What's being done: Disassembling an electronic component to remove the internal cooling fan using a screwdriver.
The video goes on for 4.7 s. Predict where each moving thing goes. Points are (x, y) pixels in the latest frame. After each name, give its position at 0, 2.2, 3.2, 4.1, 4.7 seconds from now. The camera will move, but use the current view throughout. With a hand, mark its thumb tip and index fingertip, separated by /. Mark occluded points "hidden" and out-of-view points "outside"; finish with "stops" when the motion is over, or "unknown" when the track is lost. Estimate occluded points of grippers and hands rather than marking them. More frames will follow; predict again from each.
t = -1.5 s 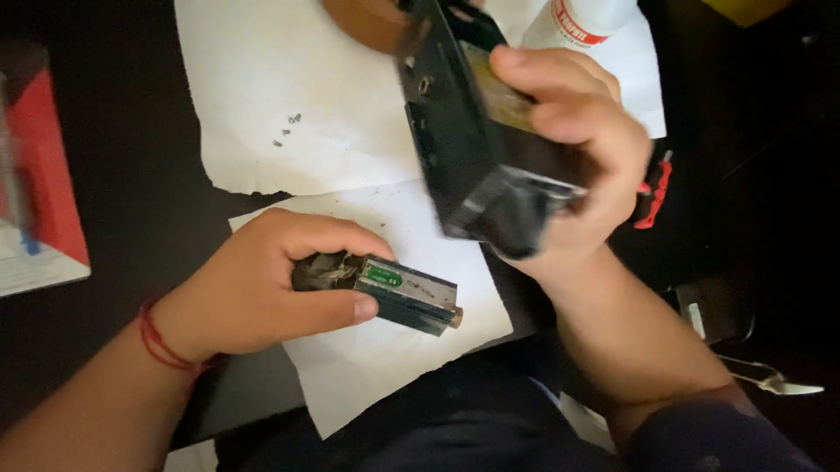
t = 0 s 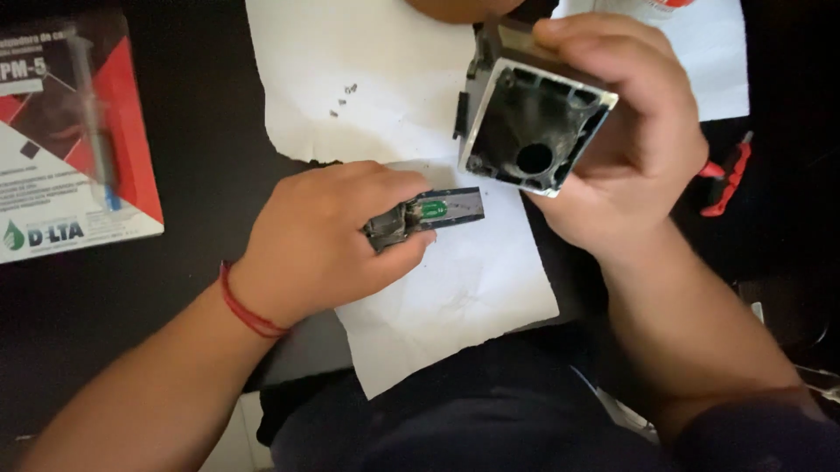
black metal housing with conical nozzle: (532, 111) (251, 115) (315, 129) (293, 140) (304, 148)
silver L-shaped hex key: hidden (577, 224) (565, 152) (344, 286) (346, 283)
left hand: (420, 236)/(425, 194) (337, 160)/outside (333, 148)/(345, 80) (286, 93)/(323, 86) (279, 96)/(324, 86)

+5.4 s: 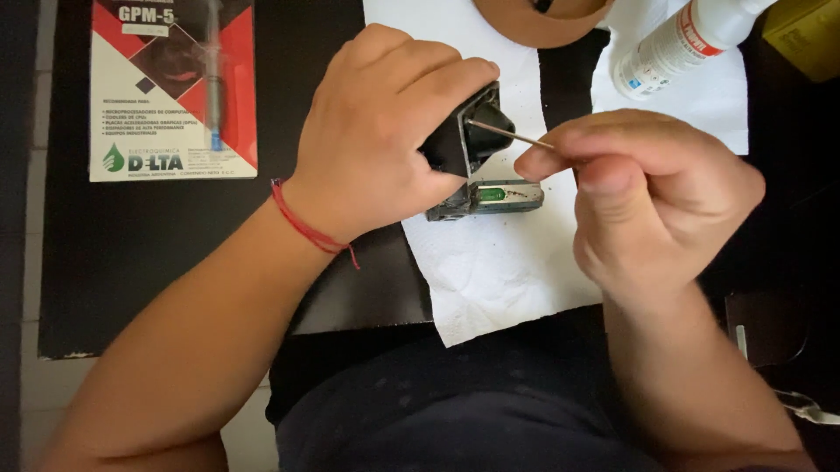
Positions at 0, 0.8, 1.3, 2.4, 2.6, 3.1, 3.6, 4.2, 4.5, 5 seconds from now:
black metal housing with conical nozzle: (453, 128) (450, 168) (431, 128) (426, 87) (417, 76) (424, 87) (429, 91) (441, 100) (441, 99) (451, 105)
silver L-shaped hex key: (532, 142) (544, 147) (528, 85) (545, 41) (515, 50) (542, 44) (527, 45) (527, 64) (525, 69) (534, 70)
left hand: (443, 141)/(482, 80) (453, 194)/(492, 142) (438, 153)/(465, 95) (437, 100)/(437, 39) (391, 95)/(421, 25) (376, 106)/(410, 49) (386, 100)/(419, 45) (402, 110)/(433, 45) (404, 107)/(430, 41) (421, 109)/(444, 43)
right hand: (600, 168)/(562, 143) (576, 167)/(572, 132) (554, 92)/(524, 61) (525, 122)/(547, 16) (571, 91)/(553, 92) (540, 59)/(547, 67) (529, 74)/(542, 53) (504, 70)/(520, 84) (504, 81)/(521, 85) (524, 90)/(530, 79)

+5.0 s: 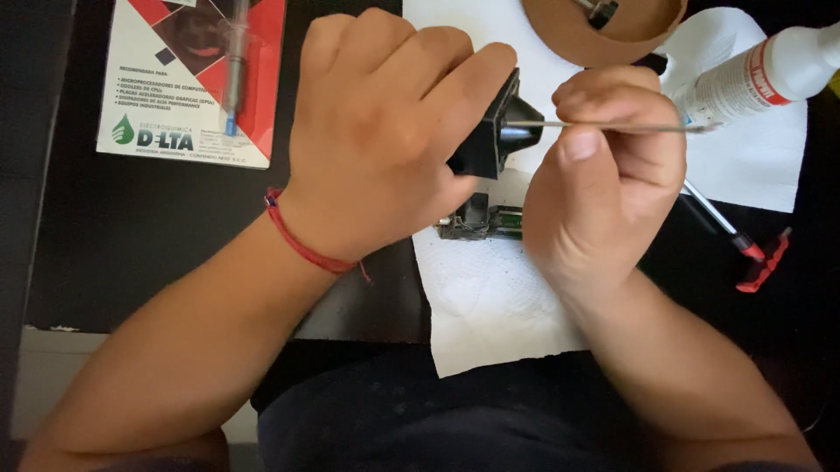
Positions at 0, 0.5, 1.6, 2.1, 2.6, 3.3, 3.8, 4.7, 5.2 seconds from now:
black metal housing with conical nozzle: (488, 126) (493, 131) (485, 128) (479, 136) (482, 135) (479, 133) (480, 135) (476, 126) (462, 107)
silver L-shaped hex key: (604, 126) (607, 126) (617, 111) (546, 140) (553, 127) (544, 135) (543, 143) (540, 145) (555, 134)
left hand: (454, 123)/(492, 60) (456, 140)/(493, 74) (468, 143)/(484, 78) (444, 123)/(471, 91) (438, 116)/(476, 87) (459, 100)/(483, 77) (451, 101)/(481, 82) (454, 100)/(476, 78) (411, 118)/(462, 62)
right hand: (576, 128)/(585, 115) (579, 130)/(577, 122) (589, 123)/(584, 100) (512, 123)/(511, 121) (513, 130)/(515, 123) (511, 124)/(510, 115) (514, 125)/(512, 120) (505, 121)/(510, 109) (546, 124)/(535, 136)

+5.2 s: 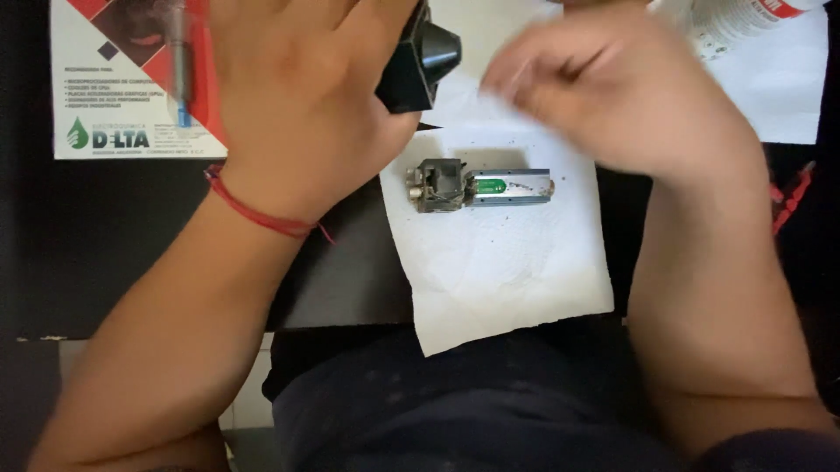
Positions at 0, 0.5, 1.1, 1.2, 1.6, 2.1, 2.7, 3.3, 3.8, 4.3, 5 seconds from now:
black metal housing with conical nozzle: (409, 63) (400, 56) (380, 42) (386, 39) (386, 54) (389, 66) (388, 68) (355, 39) (359, 49) (361, 47) (366, 59)
silver L-shaped hex key: (518, 81) (478, 139) (503, 85) (512, 61) outside outside outside outside (433, 29) (428, 23) outside
left hand: (358, 84)/(396, 9) (371, 57)/(395, 13) (384, 19)/outside (392, 28)/outside (352, 72)/(386, 6) (394, 64)/(395, 13) (390, 72)/(403, 15) (355, 52)/outside (350, 57)/outside (372, 35)/outside (374, 50)/(383, 11)
right hand: (507, 71)/(497, 87) (474, 159)/(448, 170) (493, 91)/(482, 100) (520, 34)/(516, 40) outside outside outside outside (453, 45)/(445, 63) (447, 18)/(452, 28) outside

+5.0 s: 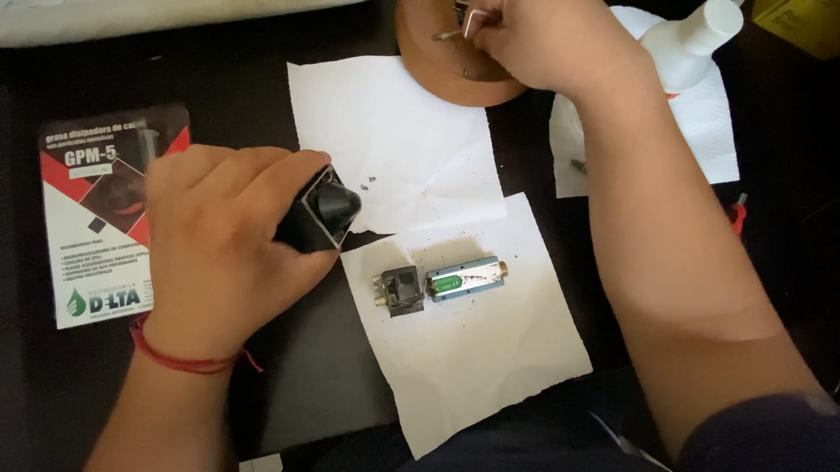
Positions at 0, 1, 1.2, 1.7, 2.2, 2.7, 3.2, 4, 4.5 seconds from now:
black metal housing with conical nozzle: (315, 210) (315, 209) (314, 208) (312, 207) (308, 205) (288, 195) (279, 193) stops
silver L-shaped hex key: (476, 14) (361, 178) (361, 177) (362, 175) (363, 173) (359, 178) (350, 173) (338, 178) (360, 137)
left hand: (321, 199)/(322, 173) (308, 214)/(318, 167) (299, 209)/(315, 170) (305, 206)/(313, 165) (309, 206)/(312, 159) (288, 212)/(290, 149) (286, 206)/(283, 148) (293, 188)/(296, 156) (301, 194)/(295, 149)
right hand: (500, 37)/(478, 59) (375, 181)/(383, 189) (381, 177)/(394, 188) (389, 179)/(398, 186) (380, 174)/(384, 184) (379, 177)/(393, 189) (364, 170)/(380, 180) (366, 177)/(370, 188) (383, 141)/(375, 159)

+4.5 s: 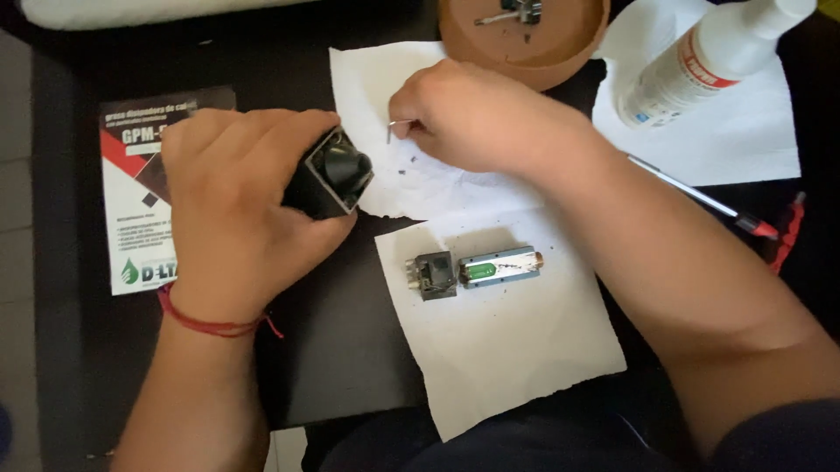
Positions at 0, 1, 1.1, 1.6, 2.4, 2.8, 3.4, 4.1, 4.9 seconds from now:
black metal housing with conical nozzle: (324, 174) (332, 175) (332, 174) (344, 183) (344, 179) (355, 182) (360, 186) (330, 170) (368, 204)
silver L-shaped hex key: (399, 123) (386, 161) (388, 152) (533, 23) (400, 206) (418, 207) (390, 212) (330, 218) (463, 238)
left hand: (343, 175)/(341, 131) (336, 182)/(340, 133) (345, 176)/(342, 131) (347, 192)/(353, 139) (366, 200)/(340, 125) (378, 214)/(352, 130) (379, 217)/(360, 141) (356, 206)/(319, 126) (325, 202)/(350, 151)
right hand: (421, 128)/(412, 147) (417, 161)/(430, 170) (420, 154)/(434, 160) (557, 47)/(556, 60) (398, 179)/(404, 172) (446, 174)/(446, 147) (407, 191)/(400, 153) (376, 223)/(372, 212) (513, 247)/(452, 223)

